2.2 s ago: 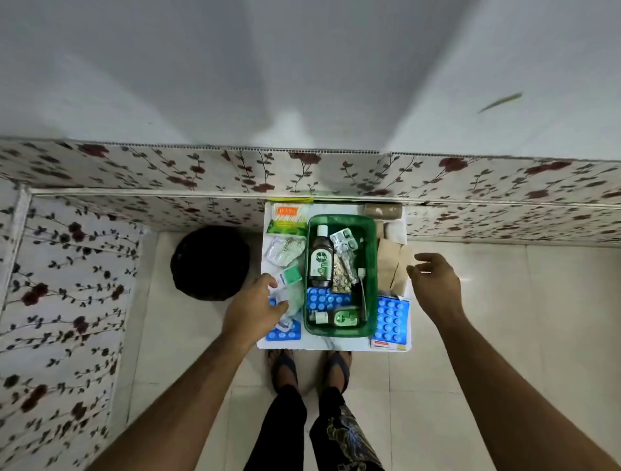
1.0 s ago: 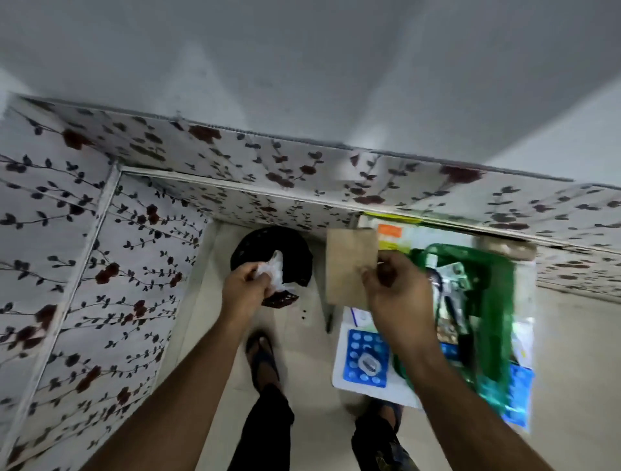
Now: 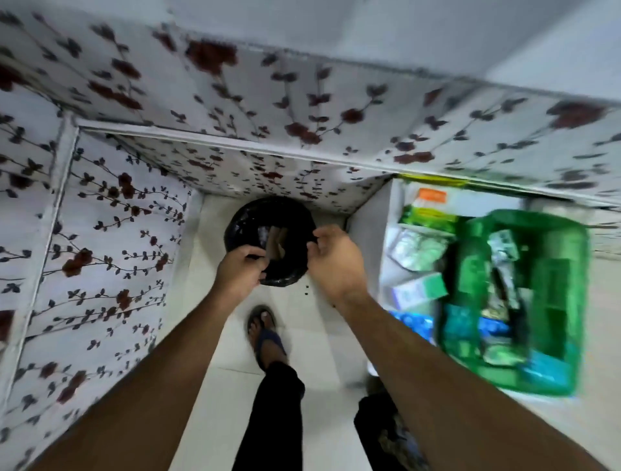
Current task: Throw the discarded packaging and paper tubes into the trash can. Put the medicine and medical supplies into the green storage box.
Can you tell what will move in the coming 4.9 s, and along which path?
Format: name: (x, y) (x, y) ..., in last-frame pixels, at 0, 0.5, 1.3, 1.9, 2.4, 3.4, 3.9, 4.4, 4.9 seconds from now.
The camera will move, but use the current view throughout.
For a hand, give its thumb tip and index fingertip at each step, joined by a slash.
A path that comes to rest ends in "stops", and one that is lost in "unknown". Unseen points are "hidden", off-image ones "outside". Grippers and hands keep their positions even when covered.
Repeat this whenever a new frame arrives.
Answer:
green and white medicine carton: (419, 290) (419, 290) (474, 289) (538, 260) stops
white gauze roll: (600, 244) (600, 244) (594, 259) outside (553, 260) (530, 261) stops
silver foil medicine strip: (418, 250) (418, 250) (418, 250) (418, 250) (418, 250) (446, 254) (459, 272) (496, 322) outside
plain brown bandage roll: (599, 252) (599, 252) (599, 252) (599, 252) (599, 252) (599, 252) (596, 255) outside outside
left hand: (265, 262)/(267, 257) (430, 310)/(420, 280) (522, 312)/(500, 276) (557, 272)/(551, 267) (458, 248)/(475, 240) (440, 256)/(400, 241) (431, 266)/(405, 260) (417, 308)/(417, 308) (527, 336)/(534, 329)
right hand: (312, 245)/(316, 235) outside (605, 270)/(601, 262) outside (566, 268)/(557, 260) (582, 253)/(581, 249) (590, 246)/(574, 267) outside outside

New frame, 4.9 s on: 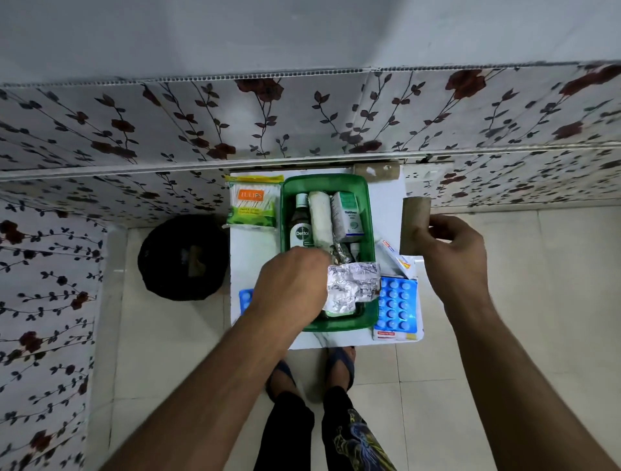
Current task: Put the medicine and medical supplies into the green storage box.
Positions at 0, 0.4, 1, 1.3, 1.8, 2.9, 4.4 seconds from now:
silver foil medicine strip: (351, 286) (345, 299) (339, 295) stops
plain brown bandage roll: (414, 225) (408, 231) (310, 261) (299, 284) (299, 290) stops
small clear tape roll: (263, 320) (263, 320) (263, 320) (263, 320) (261, 320) hidden (332, 257)
white ointment tube: (396, 257) (396, 257) (396, 257) (396, 257) hidden (409, 230) (292, 227)
left hand: (302, 276)/(317, 271) (309, 286)/(319, 281) (230, 263)/(246, 252) (233, 277)/(246, 263) (252, 316)/(255, 290) (355, 265)/(346, 247) (263, 202)/(234, 197)
right hand: (421, 213)/(417, 220) (412, 227)/(412, 225) (308, 252)/(318, 277) (298, 282)/(304, 258) (358, 256)/(356, 238) (409, 229)/(416, 221) (382, 182)/(377, 165)

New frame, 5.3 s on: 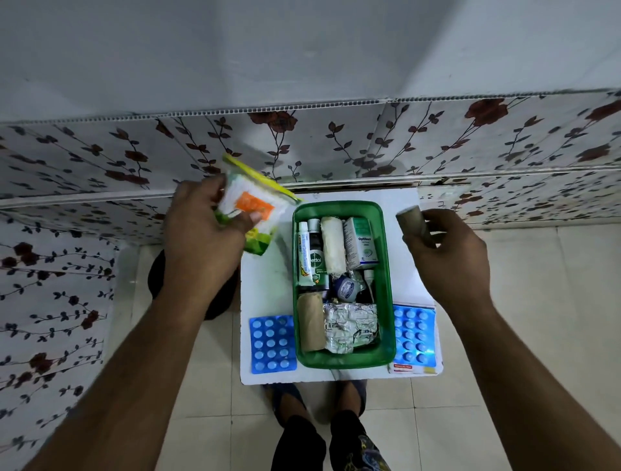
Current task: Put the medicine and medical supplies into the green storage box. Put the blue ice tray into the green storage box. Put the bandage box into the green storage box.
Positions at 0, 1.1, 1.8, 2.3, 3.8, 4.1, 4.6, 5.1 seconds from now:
brown bandage roll with white patches: (414, 227) (410, 272) (334, 323) (334, 324) (334, 324) (334, 324) (334, 324) hidden
packet of cotton buds: (252, 207) (347, 244) (338, 245) stops
blue blister tray: (273, 344) (273, 344) (273, 344) (272, 345) (362, 315) hidden hidden hidden
blue blister tray: (414, 336) (414, 336) (414, 336) (413, 335) (447, 309) (368, 325) (356, 316) (411, 340)
Hansaplast bandage box: (412, 369) (412, 369) (412, 369) (412, 369) (412, 369) (412, 369) (411, 351) (411, 338)
left hand: (259, 213)/(241, 184) (340, 257)/(343, 215) (261, 321)/(264, 299) (270, 345)/(263, 322) (315, 274)/(324, 260) (269, 276)/(284, 265) (271, 277)/(284, 269) (404, 278)/(417, 274)
right hand: (410, 233)/(420, 217) (405, 270)/(410, 258) (338, 319)/(333, 292) (413, 322)/(429, 301) (459, 284)/(466, 272) (380, 287)/(368, 274) (372, 332)/(360, 302) (415, 335)/(435, 314)

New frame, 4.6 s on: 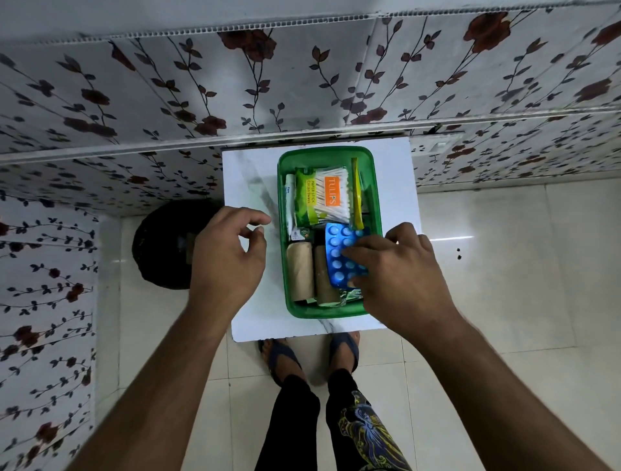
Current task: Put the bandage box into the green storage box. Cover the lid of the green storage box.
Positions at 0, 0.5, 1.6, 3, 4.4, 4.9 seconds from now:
blue blister tray: (345, 254) (405, 265) (405, 265) hidden hidden hidden
Hansaplast bandage box: (404, 297) (402, 289) (330, 264) (303, 263) stops
Hansaplast bandage box: hidden hidden (404, 291) (339, 261) (383, 260) (383, 260)
green storage box: (330, 232) (330, 232) (330, 232) (330, 232) (368, 224) (323, 229)
green lid with yellow label: hidden hidden hidden hidden (286, 239) (261, 221)
left hand: (257, 229)/(270, 219) (395, 222)/(409, 218) (321, 259)/(319, 218) (279, 246)/(280, 219) (268, 240)/(262, 253) (283, 215)/(256, 237)
right hand: (363, 281)/(351, 253) (406, 286)/(426, 265) (398, 290)/(425, 259) (345, 273)/(357, 243) (420, 239)/(411, 245) (375, 240)/(362, 245)

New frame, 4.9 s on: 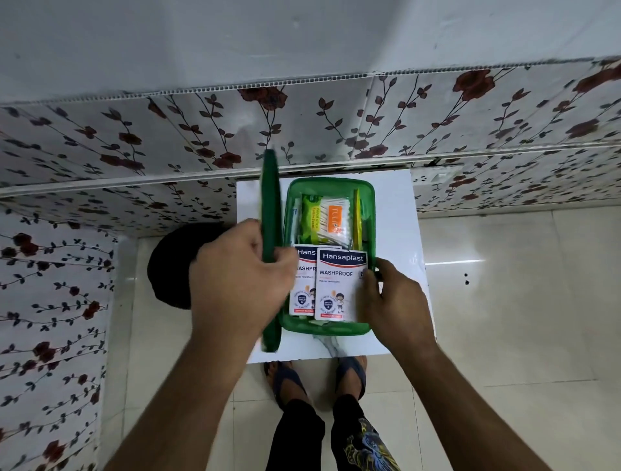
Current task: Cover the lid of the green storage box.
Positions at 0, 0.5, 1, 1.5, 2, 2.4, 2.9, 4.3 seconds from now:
green storage box: (328, 256) (332, 255) (332, 255) (332, 255) (333, 266) (334, 269) (333, 266) (336, 262)
green lid with yellow label: (271, 250) (322, 257) (332, 256) (332, 257) (333, 269) (334, 270) (333, 266) (336, 259)
left hand: (290, 246)/(265, 265) (317, 242)/(292, 225) (309, 224)/(292, 206) (302, 168)/(312, 171) (302, 184)/(316, 190) (302, 186)/(308, 200) (298, 207)/(286, 204) (316, 336)/(302, 282)
right hand: (376, 267)/(365, 271) (393, 249)/(385, 240) (377, 240)/(375, 225) (375, 175)/(359, 195) (375, 192)/(360, 189) (374, 194)/(354, 199) (372, 226)/(378, 217) (362, 327)/(372, 260)

